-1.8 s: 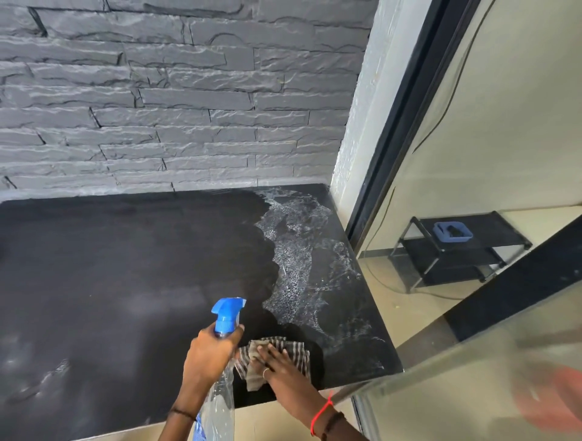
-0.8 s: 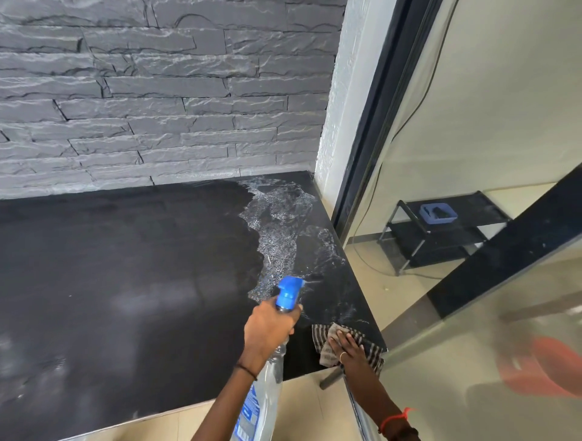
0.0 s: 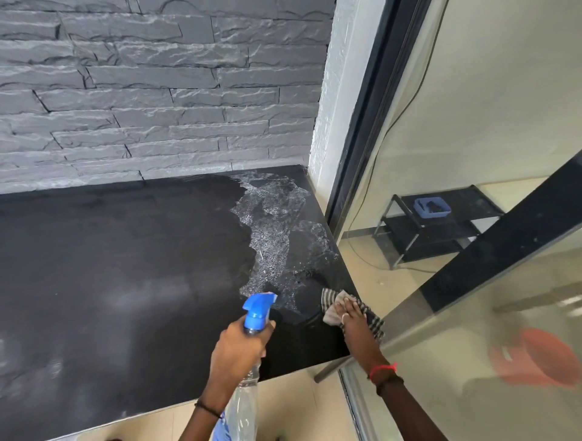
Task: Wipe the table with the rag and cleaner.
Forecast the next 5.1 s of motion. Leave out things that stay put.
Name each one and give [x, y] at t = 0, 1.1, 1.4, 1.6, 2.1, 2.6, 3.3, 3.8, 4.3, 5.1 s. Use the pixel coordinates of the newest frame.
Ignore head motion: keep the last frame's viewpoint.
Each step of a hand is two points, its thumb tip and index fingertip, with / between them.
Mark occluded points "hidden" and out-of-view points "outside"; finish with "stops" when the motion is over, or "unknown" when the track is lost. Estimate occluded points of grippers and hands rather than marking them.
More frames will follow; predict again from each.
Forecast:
clear spray bottle with blue nozzle: [243, 386] [205, 343] [192, 317] [187, 309] [201, 282] [233, 283] [247, 281] [219, 294] [215, 291] [212, 281]
checked rag: [351, 313] [283, 287] [311, 316] [307, 284] [293, 313] [337, 303] [336, 298] [306, 234] [320, 264] [306, 278]
left hand: [272, 320]/[264, 336] [224, 281]/[218, 297] [213, 259]/[207, 274] [210, 251]/[203, 266] [228, 232]/[223, 243] [255, 234]/[251, 242] [268, 236]/[262, 247] [234, 249]/[229, 262] [227, 244]/[222, 256] [220, 237]/[217, 248]
right hand: [349, 334]/[334, 309] [287, 302]/[275, 295] [314, 345]/[291, 316] [306, 304]/[291, 285] [284, 322]/[277, 298] [330, 330]/[320, 285] [322, 311]/[321, 275] [303, 242]/[293, 229] [321, 284]/[302, 262] [302, 289]/[287, 272]

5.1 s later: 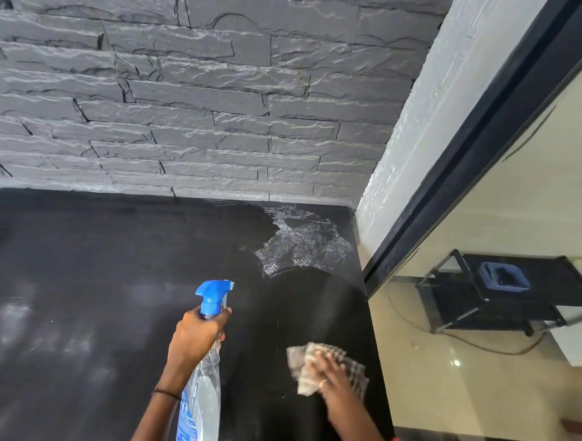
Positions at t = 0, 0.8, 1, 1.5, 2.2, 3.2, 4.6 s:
clear spray bottle with blue nozzle: [204, 374] [249, 307] [270, 296] [276, 250] [247, 278] [200, 264] [194, 255]
checked rag: [326, 370] [353, 306] [353, 307] [353, 308] [355, 280] [343, 261] [270, 220]
left hand: [228, 309]/[221, 324] [274, 248]/[268, 255] [305, 243]/[296, 250] [299, 198]/[285, 207] [264, 222]/[258, 235] [213, 211]/[208, 224] [209, 204]/[202, 217]
right hand: [318, 382]/[304, 355] [352, 319]/[345, 288] [351, 320]/[342, 289] [352, 330]/[343, 295] [352, 291]/[345, 266] [344, 273]/[334, 254] [271, 228]/[258, 213]

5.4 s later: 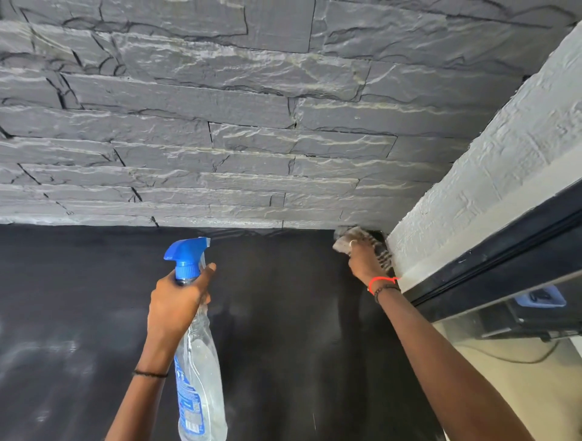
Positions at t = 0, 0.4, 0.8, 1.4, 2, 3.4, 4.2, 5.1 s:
clear spray bottle with blue nozzle: [196, 344] [188, 347] [140, 383] [93, 411] [139, 431] outside outside outside
checked rag: [362, 246] [378, 250] [236, 252] [263, 251] [370, 270] outside outside outside
left hand: [211, 263]/[202, 286] [201, 265]/[192, 288] [153, 291]/[146, 315] [118, 308]/[106, 338] [159, 326]/[149, 353] [171, 394]/[156, 422] outside outside
right hand: [356, 255]/[348, 238] [371, 257]/[370, 240] [220, 254]/[222, 236] [254, 247]/[256, 230] [359, 273]/[363, 256] outside outside outside

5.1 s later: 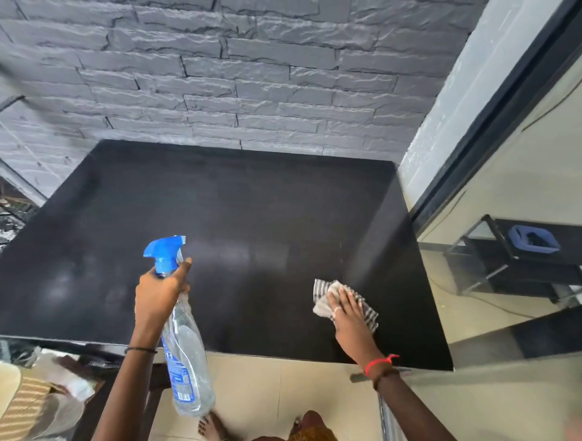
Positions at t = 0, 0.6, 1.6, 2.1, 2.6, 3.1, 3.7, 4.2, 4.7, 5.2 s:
clear spray bottle with blue nozzle: [181, 329] [100, 307] [88, 273] [107, 230] [120, 203] [118, 195] [112, 194] [75, 205] [43, 219] [28, 245]
checked rag: [344, 305] [239, 330] [251, 237] [260, 249] [206, 205] [263, 175] [211, 195] [178, 158] [190, 194] [128, 238]
left hand: [188, 259]/[184, 275] [113, 240]/[110, 256] [106, 214]/[100, 229] [122, 180]/[118, 193] [132, 160]/[127, 172] [128, 153]/[123, 165] [119, 153]/[116, 165] [80, 162]/[78, 177] [45, 171]/[47, 189] [32, 191]/[30, 206]
right hand: [342, 330]/[331, 300] [248, 356]/[226, 328] [245, 246]/[241, 225] [262, 269]/[246, 242] [207, 217]/[198, 205] [261, 183]/[256, 169] [221, 205]/[201, 190] [174, 165]/[167, 154] [196, 203]/[181, 189] [137, 250]/[112, 231]

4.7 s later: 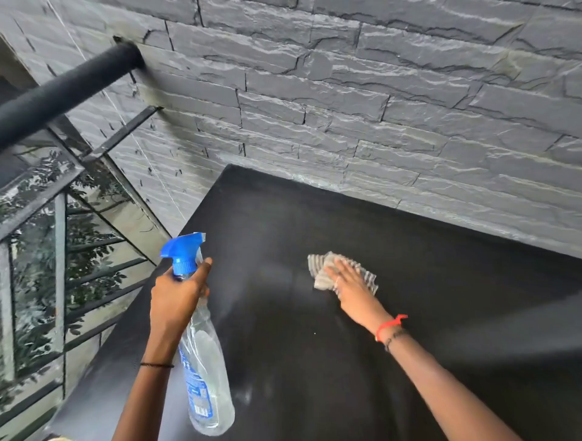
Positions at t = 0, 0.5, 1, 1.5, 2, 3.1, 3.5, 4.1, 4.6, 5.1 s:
clear spray bottle with blue nozzle: [200, 336] [181, 381] outside outside outside outside [11, 386] [75, 315] [104, 280] [122, 266]
checked rag: [341, 274] [269, 333] [300, 312] outside [164, 428] [198, 402] [206, 266] [250, 250] [192, 269] [252, 187]
left hand: [208, 258]/[203, 279] [191, 290]/[185, 313] [131, 350]/[130, 372] [63, 404]/[55, 430] outside outside [31, 295]/[29, 313] [91, 243]/[86, 260] [120, 214]/[113, 233] [137, 206]/[132, 222]
right hand: [348, 290]/[329, 264] [277, 353]/[251, 322] [299, 326]/[286, 295] outside outside/[144, 411] outside/[178, 417] [201, 277]/[193, 261] [246, 269]/[236, 250] [201, 287]/[174, 270] [248, 194]/[241, 181]

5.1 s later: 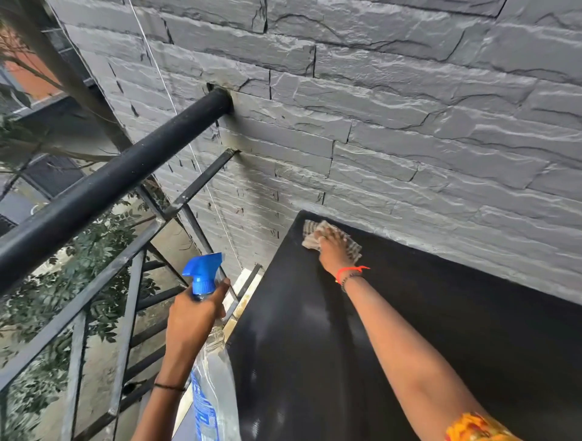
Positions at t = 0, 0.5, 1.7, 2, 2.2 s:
clear spray bottle with blue nozzle: [211, 356] [212, 348] [180, 389] outside outside
checked rag: [330, 240] [363, 262] [289, 290] [282, 381] [278, 421]
left hand: [228, 279]/[220, 297] [225, 272]/[219, 292] [189, 302]/[184, 323] [158, 351]/[153, 371] [128, 418]/outside
right hand: [326, 248]/[317, 231] [362, 274]/[350, 249] [299, 304]/[269, 282] [269, 395]/[260, 373] [281, 406]/[272, 377]

